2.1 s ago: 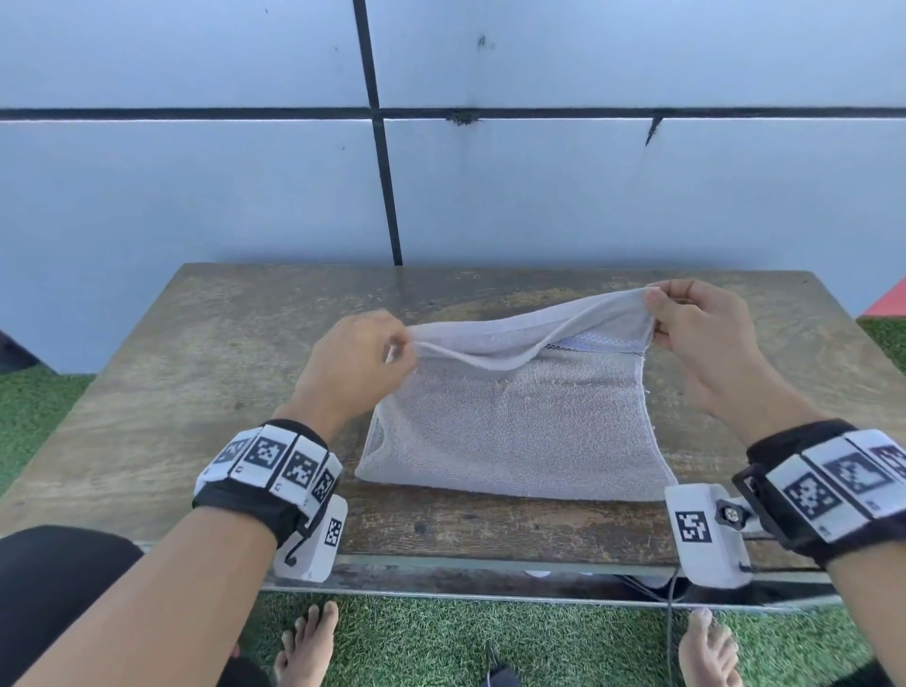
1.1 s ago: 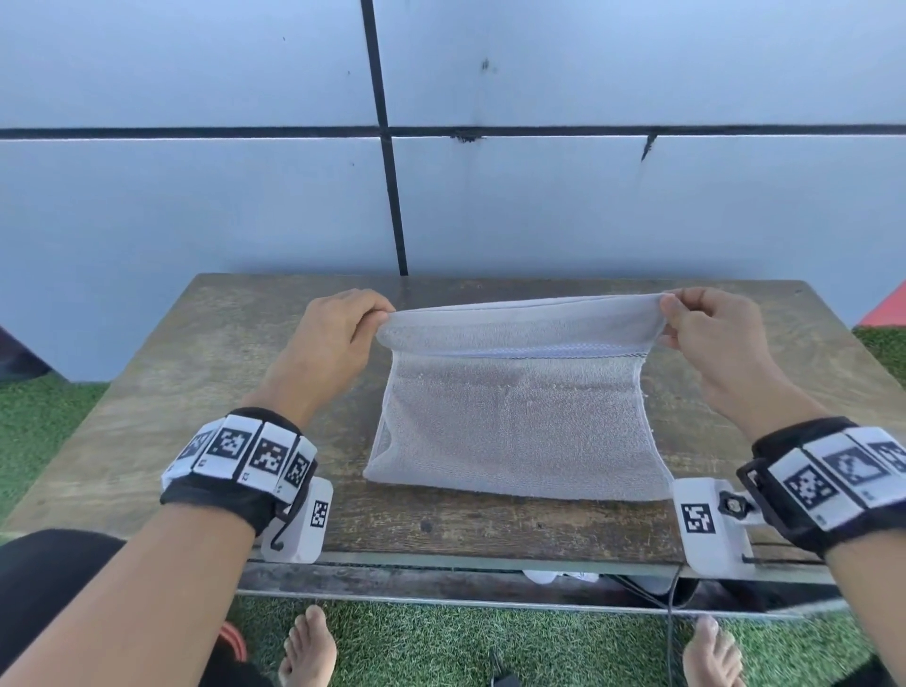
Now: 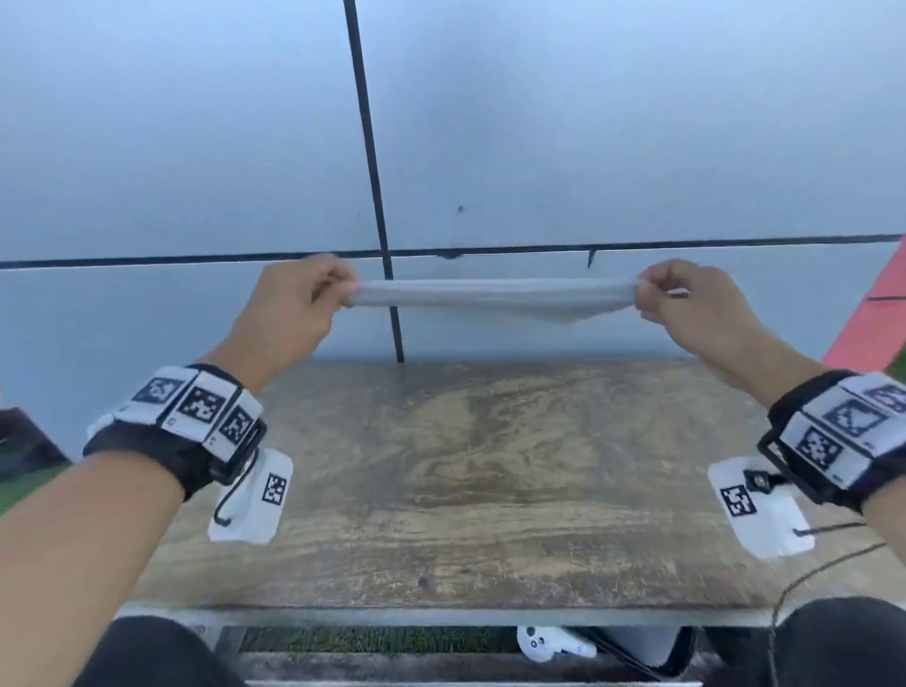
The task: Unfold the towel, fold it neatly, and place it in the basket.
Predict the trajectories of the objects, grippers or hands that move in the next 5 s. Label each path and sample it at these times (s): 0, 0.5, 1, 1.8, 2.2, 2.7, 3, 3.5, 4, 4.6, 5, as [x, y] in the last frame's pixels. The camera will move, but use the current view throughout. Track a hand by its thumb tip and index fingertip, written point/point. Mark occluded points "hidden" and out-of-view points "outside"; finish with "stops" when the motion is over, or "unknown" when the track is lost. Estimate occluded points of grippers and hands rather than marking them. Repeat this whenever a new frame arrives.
light grey towel with checkered stripe: [495, 297] [473, 500] [471, 465] [474, 468] [474, 457] [475, 442] [474, 445] [474, 446] [472, 442] [477, 446] [477, 471]
left hand: [346, 283]/[356, 288] [345, 515]/[344, 527] [364, 415]/[365, 425] [383, 427]/[381, 429] [380, 413]/[367, 411] [377, 488]/[366, 471] [393, 447]/[354, 479] [372, 463]/[350, 496] [456, 435]/[453, 410] [464, 450]/[455, 416] [454, 481]/[435, 438]
right hand: [640, 283]/[636, 293] [617, 493]/[619, 509] [577, 413]/[580, 424] [558, 421]/[569, 439] [570, 403]/[570, 409] [594, 469]/[589, 451] [582, 453]/[604, 475] [584, 464]/[608, 482] [486, 445]/[490, 409] [494, 455]/[505, 417] [513, 482]/[532, 438]

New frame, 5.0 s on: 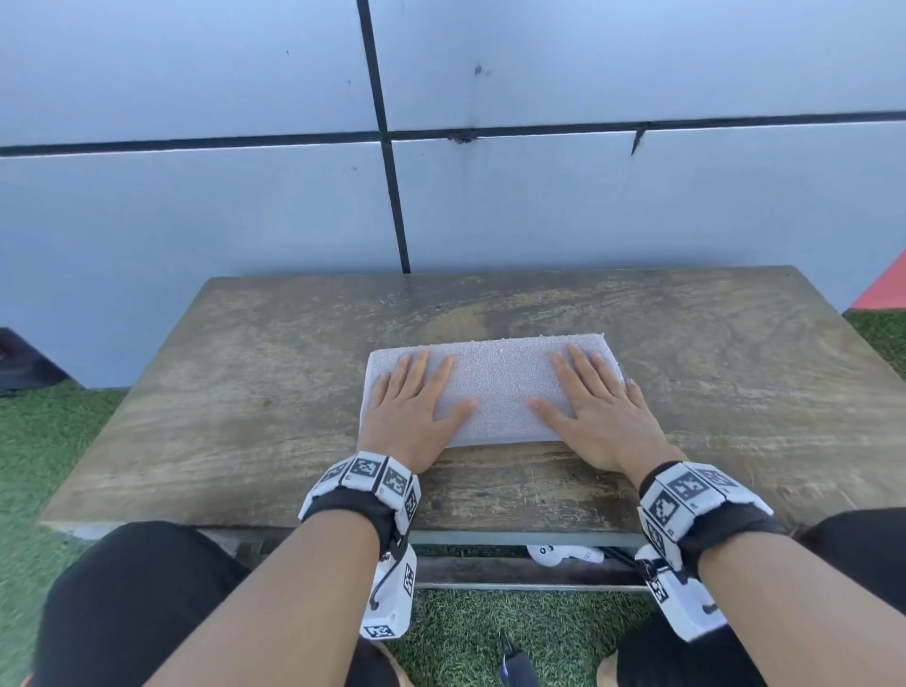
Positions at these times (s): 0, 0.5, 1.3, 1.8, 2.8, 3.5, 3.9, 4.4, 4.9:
light grey towel with checkered stripe: [495, 390] [482, 394] [489, 422] [495, 402] [497, 393] [504, 388] [486, 393] [458, 376] [455, 380]
left hand: [470, 400]/[448, 354] [458, 409]/[419, 369] [414, 479]/[447, 435] [438, 397]/[446, 400] [455, 372]/[449, 374] [453, 362]/[441, 384] [453, 355]/[434, 341] [500, 400]/[492, 361] [521, 423]/[506, 368]
right hand: [536, 402]/[557, 355] [561, 399]/[572, 366] [535, 433]/[518, 378] [572, 458]/[510, 395] [531, 386]/[532, 391] [545, 379]/[564, 376] [576, 380]/[568, 374] [544, 397]/[531, 389] [545, 393]/[538, 367]

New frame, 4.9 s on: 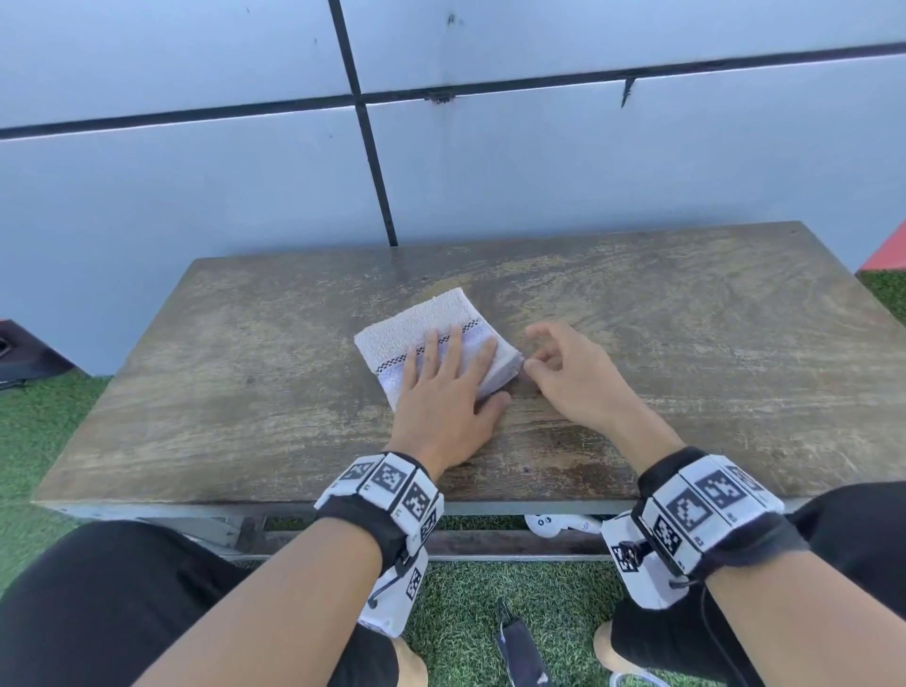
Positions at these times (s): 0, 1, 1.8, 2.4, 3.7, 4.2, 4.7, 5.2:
light grey towel with checkered stripe: [436, 351] [455, 376] [453, 377] [452, 368] outside outside outside outside
left hand: [504, 392]/[489, 337] [451, 371]/[431, 331] [429, 367]/[375, 347] [432, 345]/[425, 328] outside outside outside outside
right hand: [529, 360]/[522, 334] [475, 392]/[474, 348] [496, 387]/[505, 338] [507, 351]/[493, 379] outside outside outside outside

